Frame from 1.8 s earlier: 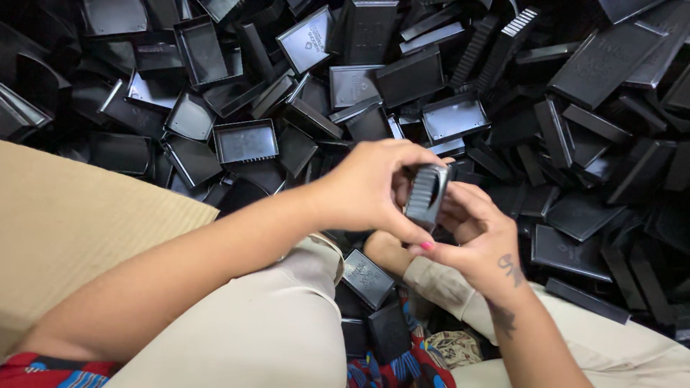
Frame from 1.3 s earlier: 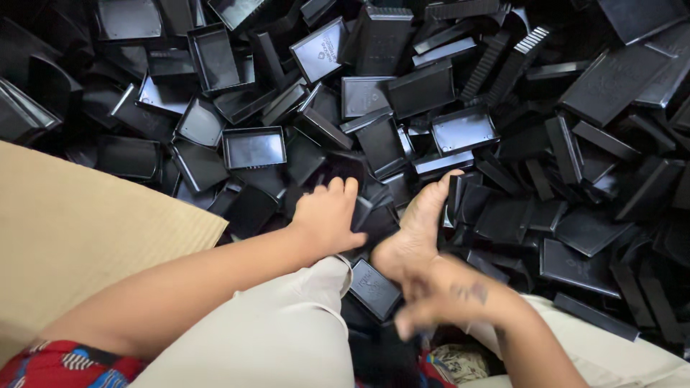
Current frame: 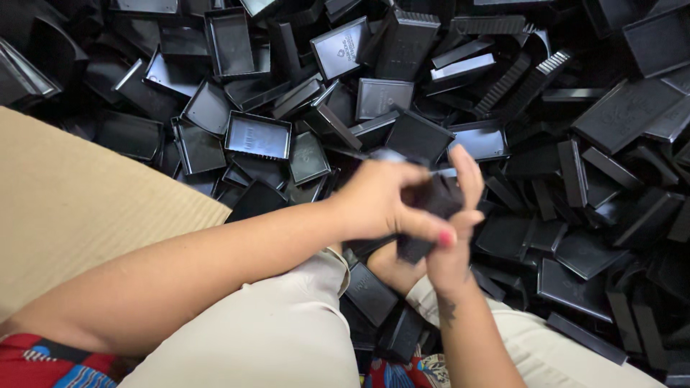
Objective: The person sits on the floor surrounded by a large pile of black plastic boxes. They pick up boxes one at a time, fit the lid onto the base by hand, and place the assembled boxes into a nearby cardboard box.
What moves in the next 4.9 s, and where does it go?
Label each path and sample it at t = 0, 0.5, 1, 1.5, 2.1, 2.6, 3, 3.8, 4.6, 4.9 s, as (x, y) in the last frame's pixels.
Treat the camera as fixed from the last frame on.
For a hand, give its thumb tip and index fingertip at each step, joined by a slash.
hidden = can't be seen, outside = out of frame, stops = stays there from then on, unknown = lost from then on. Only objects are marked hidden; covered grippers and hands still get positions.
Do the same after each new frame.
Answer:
black plastic box half: (423, 219) (388, 356) (388, 356) (388, 356) (388, 356) (388, 356) (388, 356) (388, 356) hidden hidden
black plastic box half: hidden (338, 113) (367, 129) (374, 178) (376, 201) (407, 205) (421, 197) (446, 221) (415, 377) hidden
black plastic box lid: hidden hidden hidden hidden hidden hidden (621, 170) (457, 219) (417, 377) hidden
left hand: (441, 247)/(428, 200) (344, 186)/(351, 167) (353, 108)/(387, 114) (372, 115)/(387, 152) (395, 153)/(394, 181) (424, 193)/(421, 167) (427, 208)/(429, 158) (439, 203)/(449, 191) (373, 241)/(370, 198) (373, 240)/(368, 215)
right hand: (470, 217)/(452, 166) (376, 250)/(382, 242) (378, 220)/(390, 190) (667, 225)/outside (539, 220)/(602, 196) (544, 196)/(582, 135) (578, 177)/(609, 152) (445, 217)/(469, 160) (383, 308)/(388, 293) (396, 228)/(394, 199)

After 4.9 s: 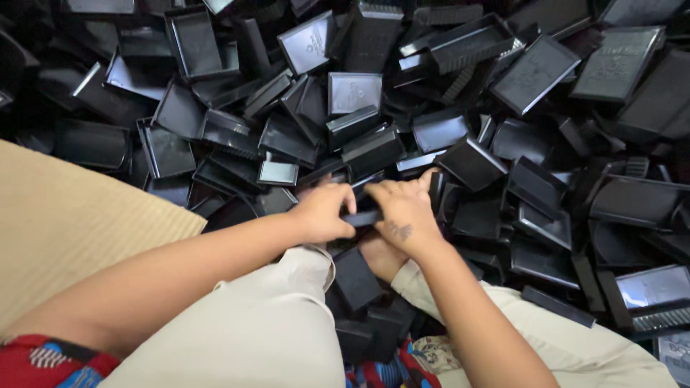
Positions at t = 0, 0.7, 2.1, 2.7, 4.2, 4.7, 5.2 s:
black plastic box half: (362, 217) (128, 33) (331, 206) (373, 232) hidden hidden hidden
ribbed black plastic box half: hidden hidden (371, 199) (380, 230) hidden hidden hidden
ribbed black plastic box half: hidden hidden hidden hidden (314, 185) (347, 167) (337, 187)
black plastic box lid: hidden hidden hidden hidden (396, 195) (367, 163) (342, 190)
left hand: (356, 233)/(349, 209) (154, 47)/(176, 46) (341, 243)/(330, 173) (367, 229)/(381, 219) (328, 198)/(292, 150) (360, 192)/(344, 129) (367, 191)/(353, 166)
right hand: (377, 219)/(373, 191) (231, 174)/(229, 140) (358, 247)/(355, 186) (392, 180)/(373, 198) (405, 225)/(404, 177) (351, 224)/(358, 156) (344, 245)/(355, 186)

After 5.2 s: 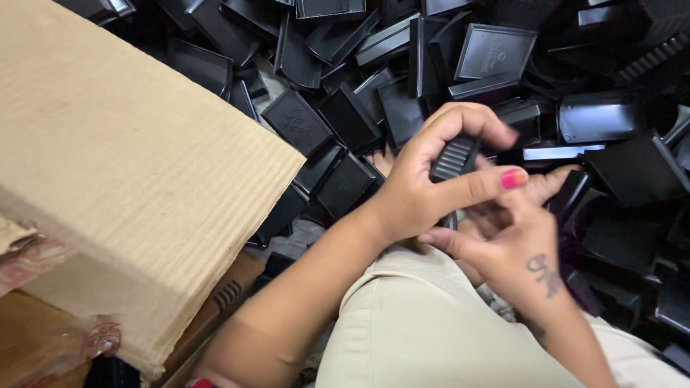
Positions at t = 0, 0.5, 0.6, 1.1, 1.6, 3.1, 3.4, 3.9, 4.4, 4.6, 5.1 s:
ribbed black plastic box half: (453, 167) (449, 234) hidden hidden hidden hidden hidden hidden hidden hidden hidden
black plastic box lid: (458, 172) (451, 235) hidden hidden hidden hidden hidden hidden hidden hidden hidden
ribbed black plastic box half: hidden hidden hidden hidden (431, 171) (451, 160) (451, 161) (438, 189) (412, 164) (421, 157) (457, 222)
left hand: (511, 183)/(491, 146) (489, 142)/(459, 157) (463, 112)/(442, 119) (520, 74)/(503, 67) (441, 117)/(461, 156) (458, 133)/(459, 130) (462, 188)/(456, 165) (435, 235)/(463, 204) (435, 186)/(414, 133) (436, 174)/(408, 118) (453, 250)/(478, 199)
right hand: (438, 235)/(465, 170) (447, 274)/(457, 221) (466, 302)/(478, 233) (663, 91)/(689, 49) (489, 175)/(483, 153) (454, 193)/(478, 144) (512, 177)/(504, 134) (460, 153)/(479, 185) outside outside outside

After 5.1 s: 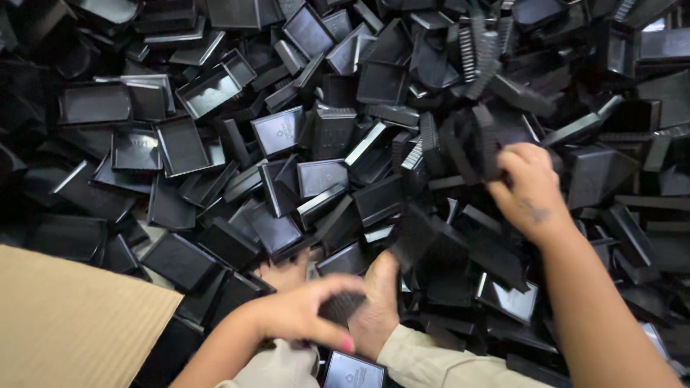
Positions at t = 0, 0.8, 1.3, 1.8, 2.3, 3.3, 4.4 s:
ribbed black plastic box half: (341, 307) (277, 236) (297, 245) (287, 257) (267, 265) (300, 266) hidden
ribbed black plastic box half: hidden hidden hidden hidden (291, 251) (325, 259) hidden
left hand: (341, 335)/(355, 282) (271, 222)/(283, 220) (304, 259)/(305, 225) (271, 229)/(281, 228) (282, 239)/(276, 231) (326, 281)/(315, 235) (244, 314)/(225, 290)
right hand: (487, 181)/(496, 160) (389, 225)/(387, 217) (349, 266)/(371, 230) (406, 194)/(407, 179) (334, 227)/(331, 218) (331, 303)/(338, 249) outside/(343, 385)

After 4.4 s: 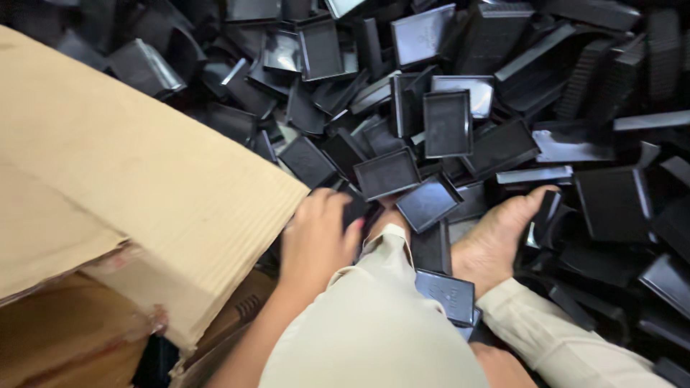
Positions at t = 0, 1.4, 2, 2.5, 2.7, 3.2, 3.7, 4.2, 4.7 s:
cardboard box: (119, 216) (94, 186) (111, 138) (171, 195) stops
black plastic box lid: hidden hidden hidden (351, 178) (355, 156) (354, 142) hidden hidden hidden
ribbed black plastic box half: hidden hidden hidden hidden hidden hidden hidden (405, 197) (375, 191)
ribbed black plastic box half: hidden hidden hidden hidden hidden hidden (550, 127) (450, 220) (391, 188)
left hand: (356, 223)/(343, 198) (277, 225)/(259, 239) (307, 223)/(293, 202) (349, 214)/(334, 170) (354, 197)/(356, 152) (350, 149)/(347, 117) (455, 197)/(408, 103) (416, 217)/(430, 180) (384, 165)/(398, 166)

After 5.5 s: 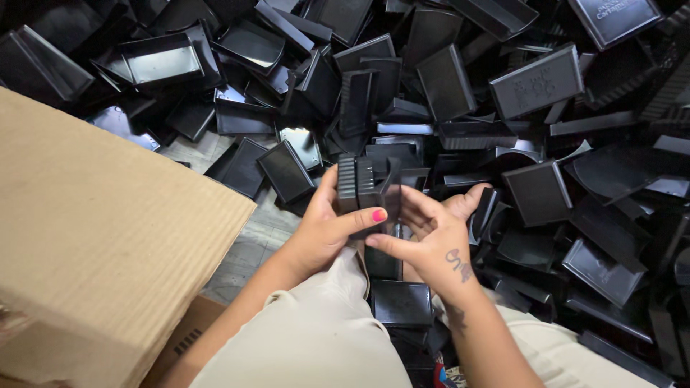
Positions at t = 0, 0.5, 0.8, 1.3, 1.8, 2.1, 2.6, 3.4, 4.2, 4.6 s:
ribbed black plastic box half: (347, 189) (333, 189) (340, 204) (361, 201) (366, 201) (353, 238) hidden hidden hidden hidden
ribbed black plastic box half: (370, 192) (423, 332) (440, 367) hidden hidden hidden hidden hidden hidden hidden
black plastic box half: hidden (396, 158) (392, 159) (383, 179) (379, 201) (357, 240) hidden hidden hidden hidden
black plastic box half: hidden hidden hidden hidden hidden (402, 196) (402, 196) (395, 215) hidden hidden
left hand: (377, 217)/(369, 169) (333, 174)/(336, 150) (337, 168)/(330, 157) (370, 192)/(364, 156) (376, 204)/(368, 157) (345, 182)/(340, 195) (349, 173)/(341, 176) (381, 209)/(369, 183) (353, 194)/(353, 188) (354, 201)/(377, 194)
right hand: (378, 245)/(395, 191) (435, 324)/(411, 263) (408, 190)/(409, 156) (379, 211)/(379, 180) (369, 249)/(383, 195) (343, 262)/(349, 241) (434, 280)/(423, 251) (396, 221)/(396, 210) outside/(329, 359) (358, 270)/(352, 212)

